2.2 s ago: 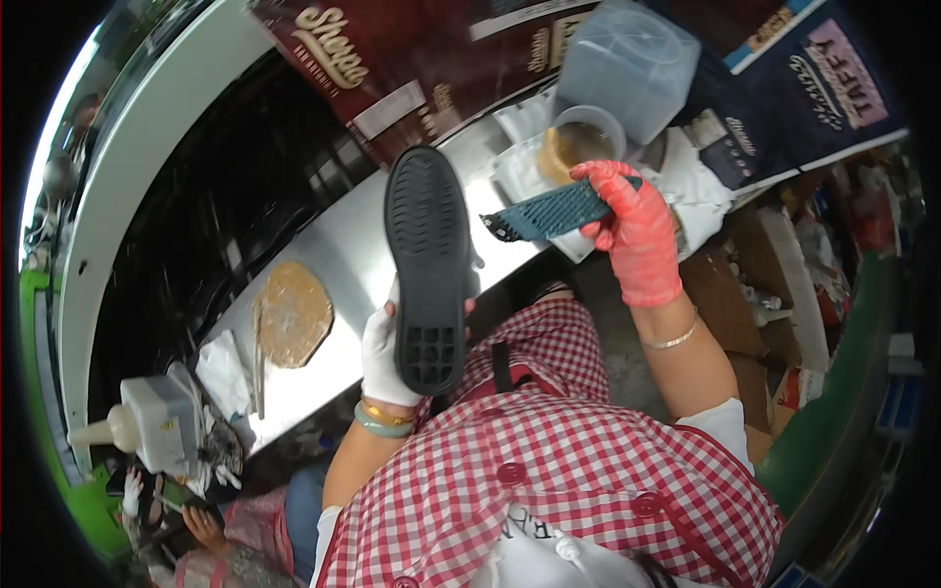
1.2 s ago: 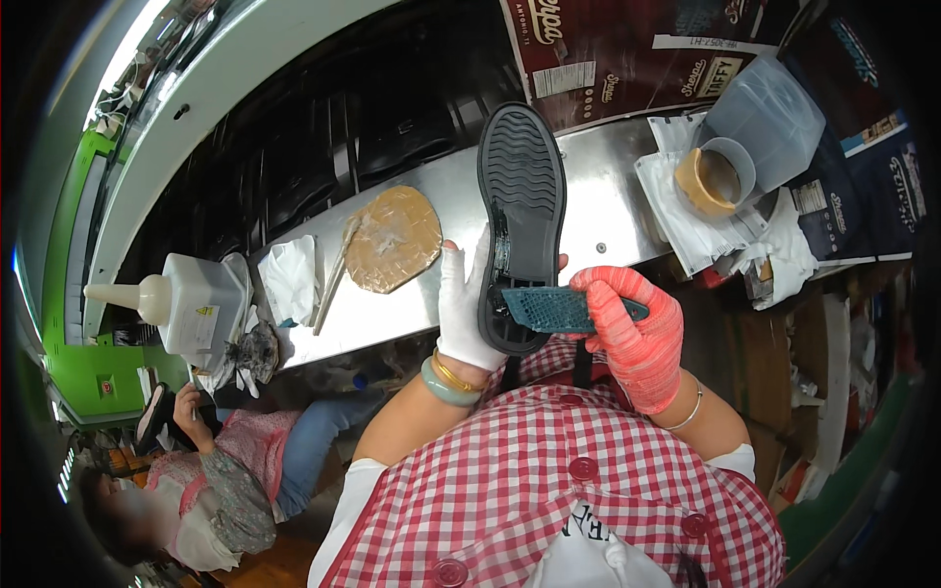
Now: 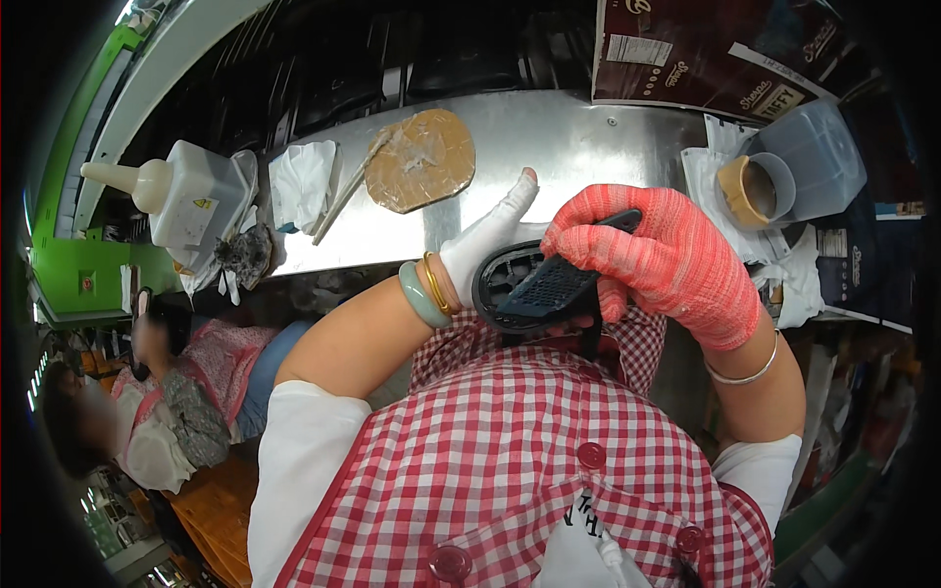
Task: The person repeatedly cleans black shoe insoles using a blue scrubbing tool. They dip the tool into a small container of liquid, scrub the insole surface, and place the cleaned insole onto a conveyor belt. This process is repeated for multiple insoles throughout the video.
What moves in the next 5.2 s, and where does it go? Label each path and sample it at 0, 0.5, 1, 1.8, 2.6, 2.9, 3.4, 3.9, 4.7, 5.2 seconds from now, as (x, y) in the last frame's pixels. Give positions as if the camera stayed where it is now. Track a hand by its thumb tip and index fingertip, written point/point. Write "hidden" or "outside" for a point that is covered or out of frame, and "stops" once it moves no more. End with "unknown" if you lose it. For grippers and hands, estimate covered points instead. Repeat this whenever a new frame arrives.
black shoe sole: (570, 282) (574, 290) (571, 160) (594, 194) (642, 170) (643, 173) (639, 183) (613, 178) (560, 224) (511, 203)
blue scrubbing tool: (566, 273) (591, 271) (771, 221) (768, 217) (702, 190) (738, 171) (716, 204) (657, 249) (541, 250) (499, 192)
left hand: (521, 167)/(597, 239) (524, 160)/(590, 254) (502, 161)/(548, 141) (516, 204)/(577, 218) (575, 239)/(632, 210) (572, 276)/(620, 240) (566, 266)/(616, 239) (536, 200)/(594, 203) (478, 182)/(541, 201) (470, 216)/(490, 170)
right hand: (573, 239)/(557, 250) (606, 240)/(592, 250) (825, 221)/(796, 210) (805, 220)/(790, 213) (745, 198)/(720, 174) (781, 184)/(755, 158) (757, 199)/(727, 184) (694, 232)/(667, 225) (568, 221)/(547, 228) (504, 164)/(499, 174)

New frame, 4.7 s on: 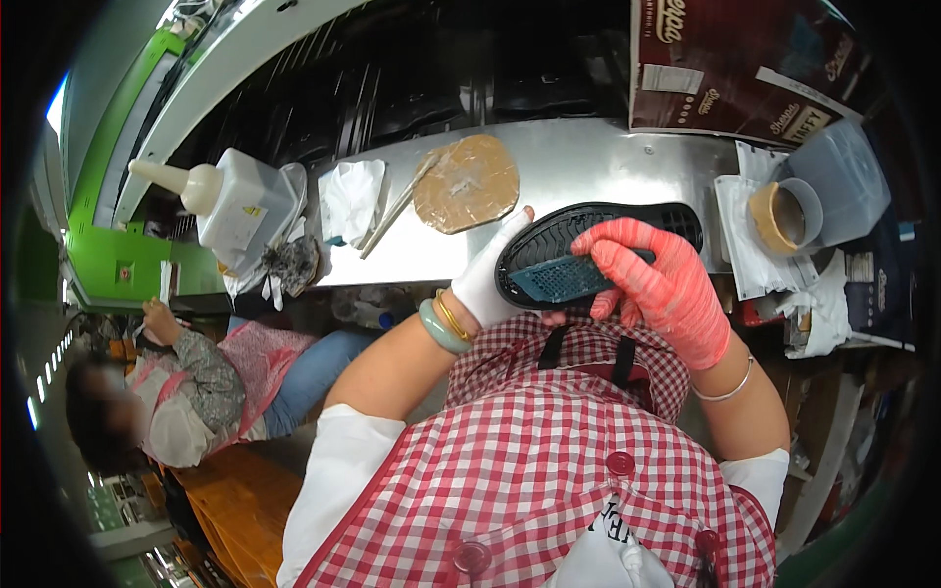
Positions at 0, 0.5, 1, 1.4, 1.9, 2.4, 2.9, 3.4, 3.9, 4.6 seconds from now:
black shoe sole: (595, 250) (552, 239) (556, 239) (549, 236) (549, 239) (546, 240) (511, 218) outside stops
blue scrubbing tool: (576, 275) (539, 219) (578, 213) (622, 222) (654, 230) (587, 262) (716, 203) (666, 193) (648, 164) (636, 174)
left hand: (519, 208)/(578, 228) (511, 240)/(531, 197) (516, 175)/(531, 203) (499, 165)/(521, 180) (500, 171)/(522, 200) (492, 185)/(519, 211) (389, 230)/(458, 220) (235, 47)/(287, 8) (581, 235)/(594, 222) (592, 235)/(606, 218)
right hand: (602, 247)/(583, 254) (544, 193)/(539, 202) (584, 188)/(579, 198) (632, 198)/(623, 203) (678, 234)/(668, 229) (609, 302)/(598, 275) (733, 267)/(748, 228) (670, 240)/(681, 216) (642, 209)/(645, 179) (626, 205)/(618, 186)

